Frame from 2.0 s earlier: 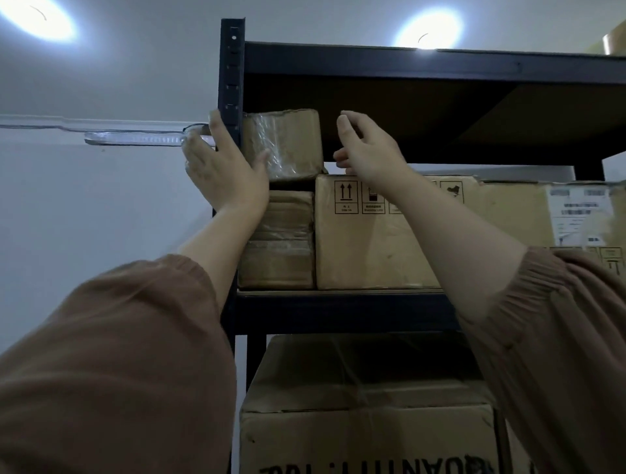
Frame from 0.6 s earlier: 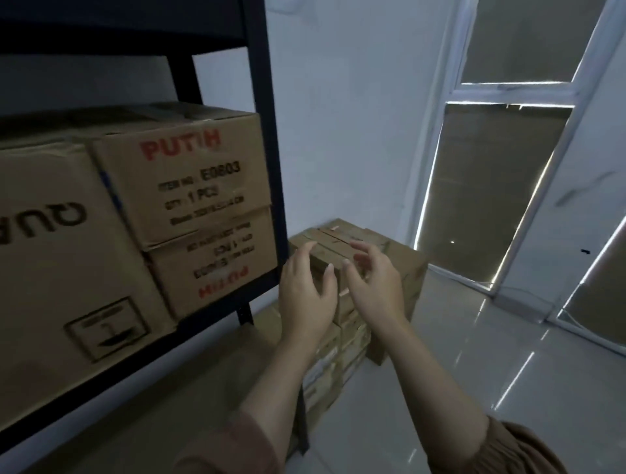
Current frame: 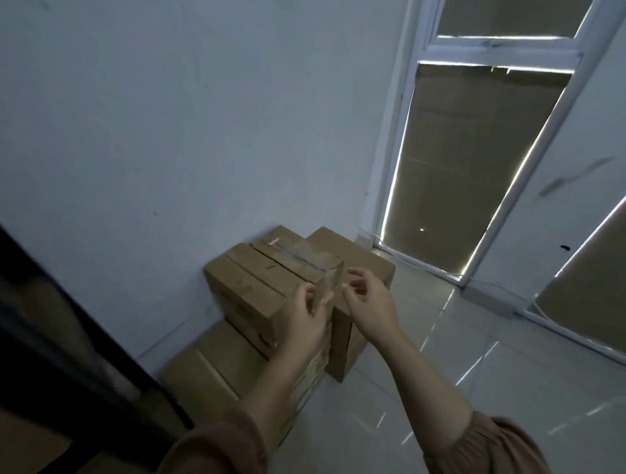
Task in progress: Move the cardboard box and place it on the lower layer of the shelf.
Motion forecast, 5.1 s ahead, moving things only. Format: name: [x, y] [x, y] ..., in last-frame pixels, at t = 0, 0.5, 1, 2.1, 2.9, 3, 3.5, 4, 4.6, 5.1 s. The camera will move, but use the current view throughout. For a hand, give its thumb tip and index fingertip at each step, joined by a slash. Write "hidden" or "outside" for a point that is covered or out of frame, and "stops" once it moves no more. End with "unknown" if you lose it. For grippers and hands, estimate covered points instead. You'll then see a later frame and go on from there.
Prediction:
large brown cardboard box with arrow symbols: [352, 264] [352, 264] [352, 264] [365, 268] [401, 267] [410, 267] [446, 311] [463, 411] outside outside
left hand: [324, 296]/[320, 288] [361, 279]/[357, 281] [356, 270]/[355, 291] [356, 279]/[336, 301] [386, 270]/[365, 299] [393, 269]/[370, 302] [413, 296]/[394, 325] [414, 400]/[367, 466] outside unknown
right hand: [342, 283]/[346, 270] [370, 244]/[368, 240] [367, 254]/[367, 251] [379, 261]/[391, 259] [401, 244]/[412, 240] [409, 245]/[422, 241] [442, 284]/[461, 278] [447, 364]/[457, 348] outside/[398, 447] outside

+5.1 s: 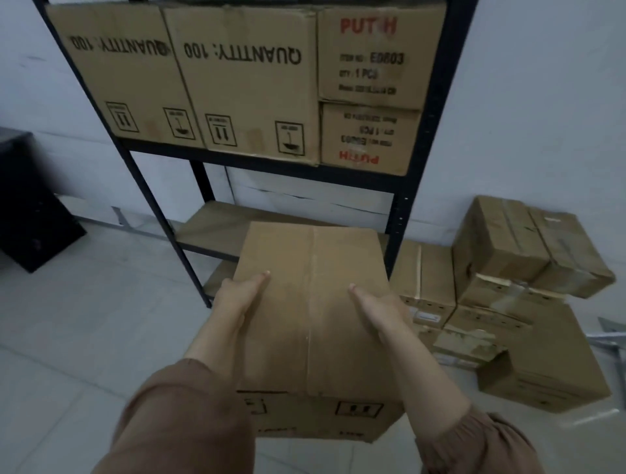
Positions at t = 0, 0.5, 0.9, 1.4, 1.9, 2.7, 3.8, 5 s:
large brown cardboard box with arrow symbols: [313, 323] [291, 248] [275, 229] [218, 208] [180, 198] [184, 195] [185, 194] hidden
left hand: [270, 265]/[238, 281] [255, 221]/[236, 232] [246, 218]/[225, 221] [200, 194]/[189, 192] [169, 198]/[140, 195] [175, 188]/[141, 191] [240, 203]/[233, 224] [579, 310]/[545, 322]
right hand: [350, 278]/[377, 297] [325, 219]/[354, 237] [303, 216]/[325, 218] [252, 205]/[278, 200] [218, 194]/[246, 188] [219, 193]/[232, 201] [253, 205]/[269, 217] [615, 329]/[620, 345]

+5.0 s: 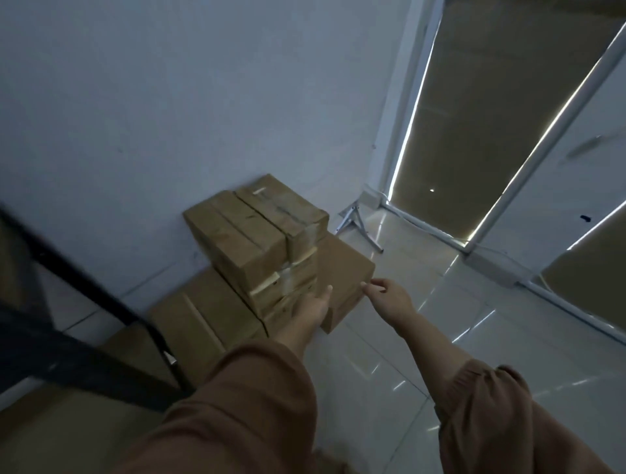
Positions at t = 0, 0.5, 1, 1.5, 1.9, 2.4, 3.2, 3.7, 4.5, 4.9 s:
large brown cardboard box marked JANGAN DIBANTING: [342, 274] [342, 274] [342, 274] [324, 264] [331, 274] [341, 280] [393, 254] [449, 296] outside outside
left hand: [333, 279]/[322, 298] [355, 235]/[346, 259] [348, 236]/[343, 257] [330, 277]/[322, 297] [337, 282]/[319, 308] [328, 277]/[315, 300] [371, 248]/[346, 273] [429, 274]/[387, 310] outside outside
right hand: [361, 283]/[370, 284] [393, 225]/[395, 228] [380, 222]/[382, 226] [357, 258]/[363, 257] [360, 264]/[375, 267] [358, 252]/[367, 260] [415, 218]/[434, 227] [474, 257]/[497, 255] [366, 451]/[382, 396] outside

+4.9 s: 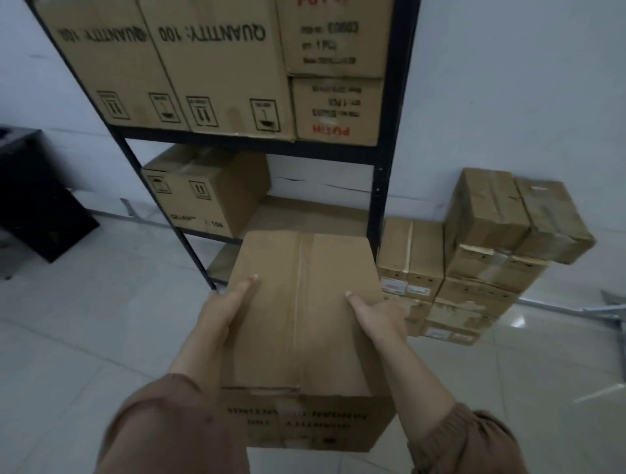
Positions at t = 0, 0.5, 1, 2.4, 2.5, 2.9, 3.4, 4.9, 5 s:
large brown cardboard box marked JANGAN DIBANTING: [305, 330] [297, 265] [299, 244] [292, 235] [293, 235] [291, 233] [269, 226] stops
left hand: [255, 272]/[217, 290] [242, 203]/[223, 227] [249, 196]/[237, 197] [256, 194]/[260, 169] [256, 194]/[259, 169] [261, 194]/[260, 168] [299, 208]/[285, 191] [415, 256]/[402, 255] [408, 260]/[398, 261]
right hand: [344, 288]/[378, 307] [322, 210]/[361, 220] [307, 194]/[338, 201] [282, 176]/[311, 185] [281, 176]/[312, 185] [284, 180]/[313, 186] [322, 216]/[338, 231] [441, 269]/[437, 283] [438, 273]/[437, 286]

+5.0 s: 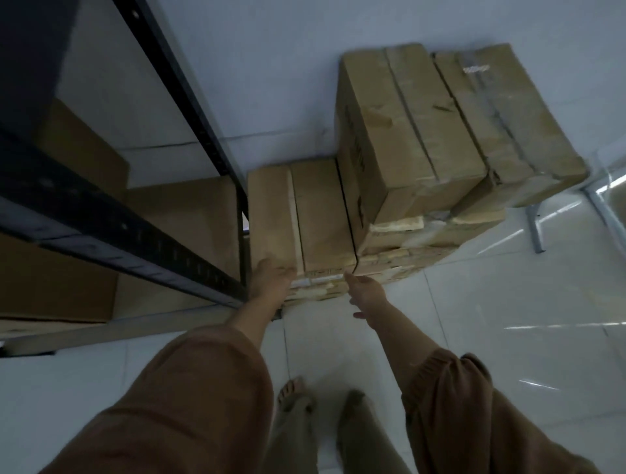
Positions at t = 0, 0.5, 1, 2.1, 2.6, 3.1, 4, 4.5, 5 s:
small PICO cardboard box with white labels: [300, 221] [300, 221] [299, 223] [305, 258] [307, 264] [309, 287] outside outside outside
left hand: [294, 266]/[280, 264] [294, 264]/[262, 258] [298, 275]/[255, 263] [295, 299]/[252, 297] [280, 289]/[254, 298] [271, 287]/[243, 303] outside outside outside
right hand: [345, 271]/[349, 284] [346, 261]/[353, 270] [343, 267]/[355, 270] [347, 277]/[373, 282] [355, 268]/[379, 282] [351, 272]/[384, 288] outside outside outside

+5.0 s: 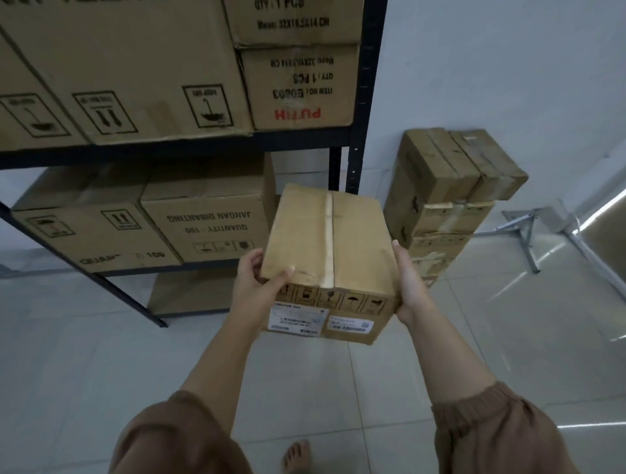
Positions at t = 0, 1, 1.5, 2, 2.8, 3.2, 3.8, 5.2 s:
small PICO cardboard box with white labels: [331, 259] [317, 255] [322, 267] [312, 266] [289, 259] [295, 238] [305, 217] [302, 200]
left hand: [290, 268]/[267, 250] [285, 237]/[271, 232] [278, 244]/[266, 256] [274, 227]/[276, 233] [274, 230]/[251, 216] [288, 226]/[271, 215] [293, 215]/[276, 203] [299, 191]/[291, 210]
right hand: [389, 240]/[378, 259] [349, 247]/[372, 242] [370, 210]/[365, 236] [367, 242]/[351, 261] [335, 241]/[339, 259] [328, 208]/[315, 226] [321, 212]/[325, 202] [317, 191]/[324, 211]

